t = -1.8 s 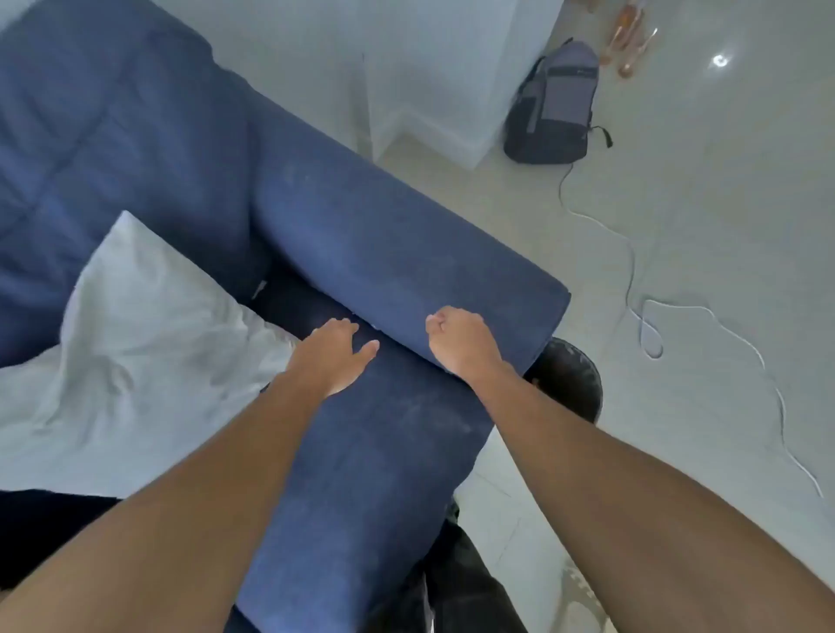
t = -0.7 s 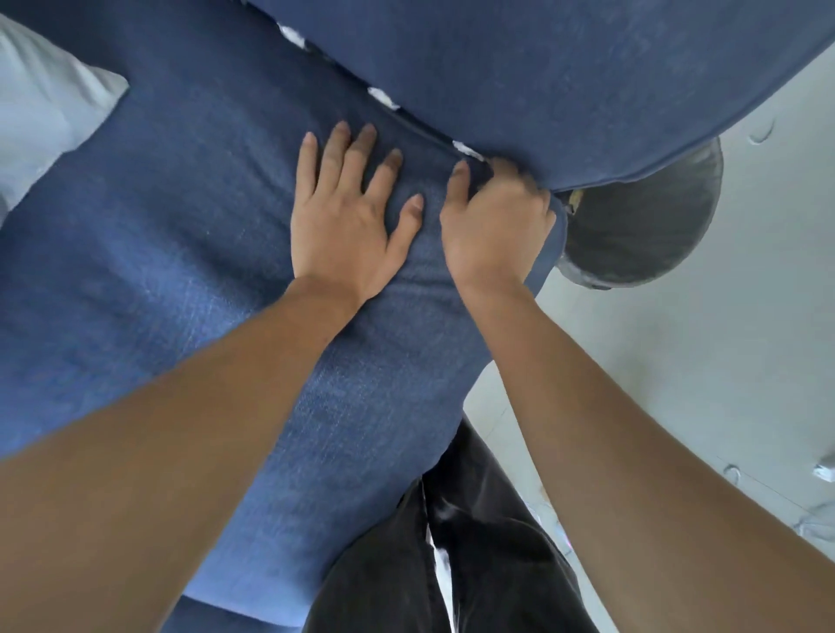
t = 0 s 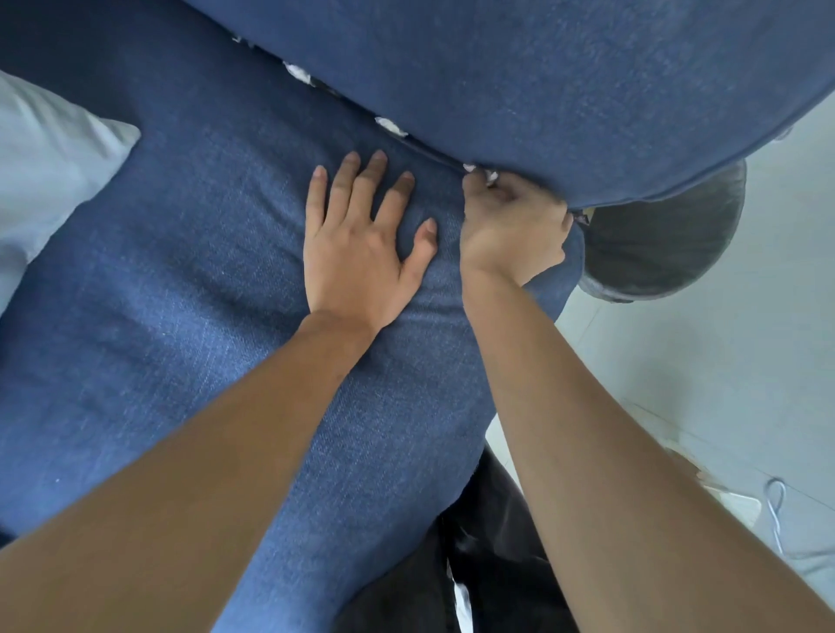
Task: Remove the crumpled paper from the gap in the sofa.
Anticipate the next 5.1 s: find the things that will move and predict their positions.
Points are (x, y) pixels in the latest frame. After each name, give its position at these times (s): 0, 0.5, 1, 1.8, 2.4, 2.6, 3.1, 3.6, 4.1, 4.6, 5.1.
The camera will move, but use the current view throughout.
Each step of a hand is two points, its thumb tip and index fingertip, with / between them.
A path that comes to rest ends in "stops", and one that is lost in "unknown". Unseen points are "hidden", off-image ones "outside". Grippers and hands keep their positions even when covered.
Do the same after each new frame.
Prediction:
crumpled white paper scrap: (485, 175) (484, 193) (498, 186) (484, 222) (473, 249) hidden hidden hidden hidden hidden hidden
crumpled white paper scrap: (390, 125) (390, 125) (390, 125) (372, 111) (358, 99) (230, 57) (202, 70) (205, 72) (188, 58) (172, 13) (164, 5)
crumpled white paper scrap: (299, 73) (299, 73) (299, 73) (299, 73) (299, 73) (299, 73) (299, 73) (288, 75) (299, 85) (329, 145) (329, 143)
crumpled white paper scrap: (240, 39) (240, 39) (240, 39) (240, 39) (240, 39) (240, 39) (240, 39) (240, 39) (240, 39) (228, 35) (215, 30)
left hand: (426, 215)/(399, 172) (425, 214)/(399, 169) (424, 214)/(398, 168) (419, 134)/(360, 126) (361, 96)/(348, 98) (225, 49)/(226, 32) (182, 62)/(178, 41) (188, 64)/(192, 56) (175, 59)/(178, 31) (261, 45)/(200, 48) (208, 16)/(206, 27)
right hand: (481, 160)/(476, 181) (459, 167)/(481, 184) (479, 162)/(474, 183) (448, 220)/(456, 183) (467, 207)/(459, 185) (452, 189)/(429, 151) (324, 116)/(302, 47) (307, 118)/(292, 60) (300, 82)/(303, 55) (352, 159)/(331, 137) (352, 154)/(333, 130)

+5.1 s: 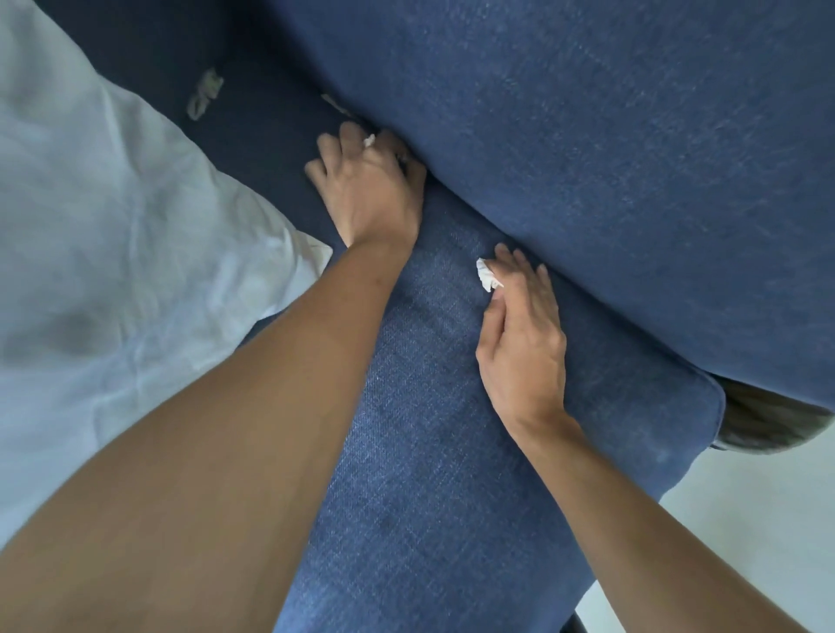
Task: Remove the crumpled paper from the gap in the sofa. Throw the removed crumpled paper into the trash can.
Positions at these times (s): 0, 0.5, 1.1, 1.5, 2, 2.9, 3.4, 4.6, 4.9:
crumpled white paper scrap: (488, 274) (433, 212) (402, 217) (404, 213) (489, 245) outside (801, 432) hidden hidden
crumpled white paper scrap: (334, 103) (337, 105) (340, 108) (308, 90) hidden hidden hidden hidden hidden
left hand: (403, 153)/(393, 156) (315, 106)/(320, 116) (346, 104)/(316, 103) (307, 89)/(297, 90) (351, 202)/(385, 221) (814, 443)/(833, 515) (821, 387)/(785, 366) unknown
right hand: (511, 289)/(496, 265) (465, 230)/(435, 187) (430, 235)/(408, 187) (418, 223)/(410, 191) (491, 252)/(462, 235) outside (834, 422)/(810, 412) outside unknown

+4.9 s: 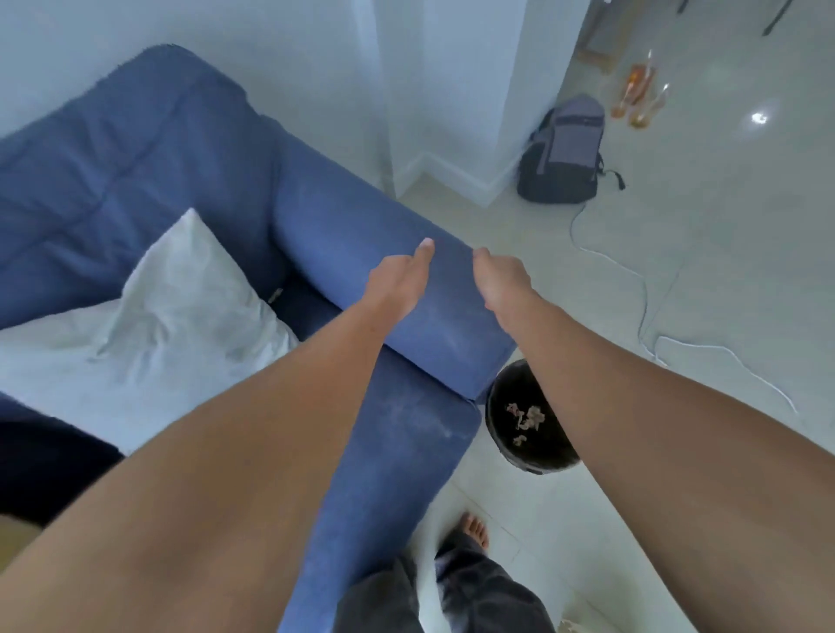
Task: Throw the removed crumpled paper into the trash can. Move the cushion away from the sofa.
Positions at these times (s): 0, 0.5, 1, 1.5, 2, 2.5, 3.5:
white cushion: (163, 339) (163, 339) (181, 351) (162, 365) (51, 581) (65, 600) (124, 508)
left hand: (425, 240)/(415, 285) (63, 326)/(46, 342) (76, 383)/(45, 423) (90, 396)/(56, 435) unknown
right hand: (480, 251)/(477, 274) (162, 282)/(182, 304) (145, 304)/(229, 291) (142, 332)/(169, 324) outside/(31, 472) (36, 535)/(67, 499) (190, 382)/(194, 367)

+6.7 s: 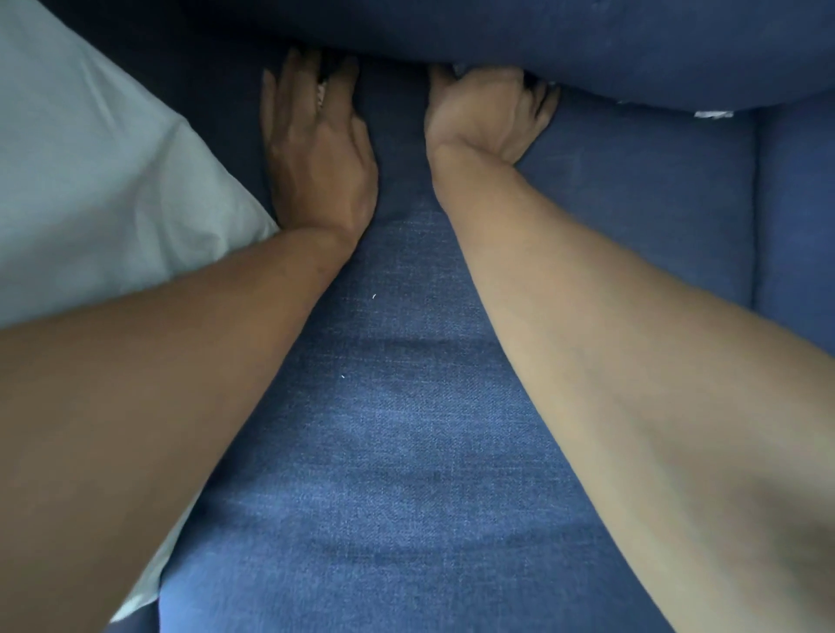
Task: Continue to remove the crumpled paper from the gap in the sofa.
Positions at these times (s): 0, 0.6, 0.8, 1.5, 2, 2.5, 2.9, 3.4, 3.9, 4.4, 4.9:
crumpled white paper scrap: (714, 114) (714, 114) (714, 114) (714, 114) (714, 114) (714, 114) (714, 114) (714, 114) (723, 112) (734, 208) outside
crumpled white paper scrap: (321, 93) hidden hidden hidden (510, 111) (511, 111) hidden hidden hidden hidden hidden
crumpled white paper scrap: hidden hidden (550, 81) (546, 105) (543, 124) (544, 128) (563, 111) (573, 119) (576, 115) (617, 150) outside
crumpled white paper scrap: hidden hidden (628, 102) (628, 102) (656, 127) (683, 150) (704, 168) hidden hidden hidden hidden
left hand: (336, 113)/(338, 58) (444, 85)/(459, 70) (478, 84)/(477, 97) unknown
right hand: (455, 60)/(487, 68) (639, 160)/(625, 96) (626, 193)/(636, 121) (626, 194)/(635, 123) (628, 99)/(628, 80) (630, 92)/(639, 115) (702, 201)/(702, 165) (714, 125)/(775, 112) (731, 126)/(720, 117) (725, 224)/(721, 195) outside

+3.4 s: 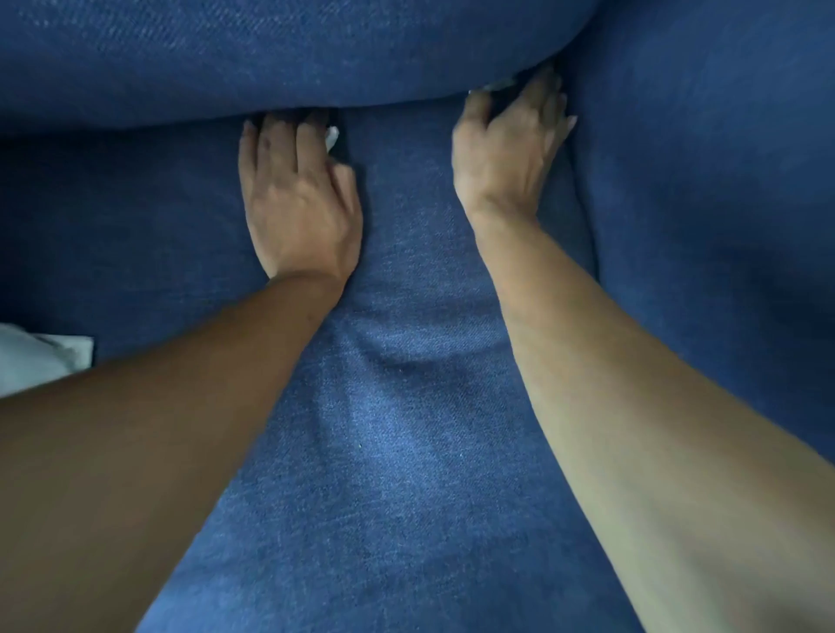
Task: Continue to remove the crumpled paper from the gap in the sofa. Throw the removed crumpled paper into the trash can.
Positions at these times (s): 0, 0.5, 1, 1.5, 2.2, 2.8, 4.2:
crumpled white paper scrap: (493, 86) (497, 85) (506, 191) (679, 418) outside outside hidden
crumpled white paper scrap: (331, 137) (329, 134) (325, 175) (554, 406) outside outside hidden
left hand: (311, 156)/(308, 127) (305, 150)/(305, 131) (294, 197)/(318, 146) (579, 361)/(538, 413) outside outside unknown
right hand: (494, 101)/(555, 69) (507, 98)/(498, 90) (500, 211)/(489, 181) (688, 412)/(669, 448) outside outside unknown

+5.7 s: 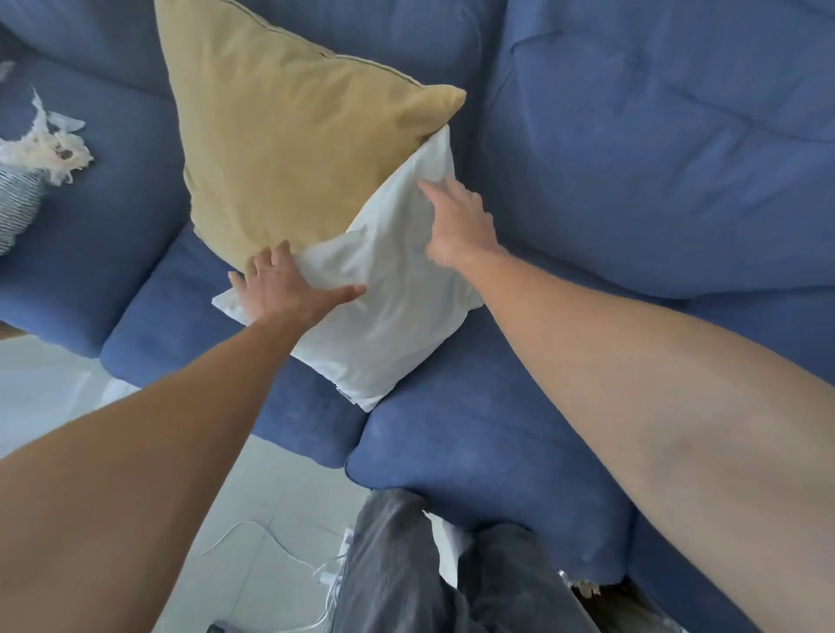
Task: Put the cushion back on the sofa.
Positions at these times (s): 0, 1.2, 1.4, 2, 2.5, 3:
white cushion: (385, 294) (603, 285) (611, 281) (612, 259) (622, 254) (622, 254)
left hand: (364, 286)/(285, 245) (576, 256)/(581, 219) (598, 230)/(607, 199) (598, 210)/(613, 139) (527, 368)/(508, 322) (501, 396)/(487, 355)
right hand: (443, 242)/(424, 179) (752, 296)/(774, 299) (775, 287)/(777, 279) (736, 266)/(795, 226) (576, 402)/(609, 385) (526, 409)/(558, 395)

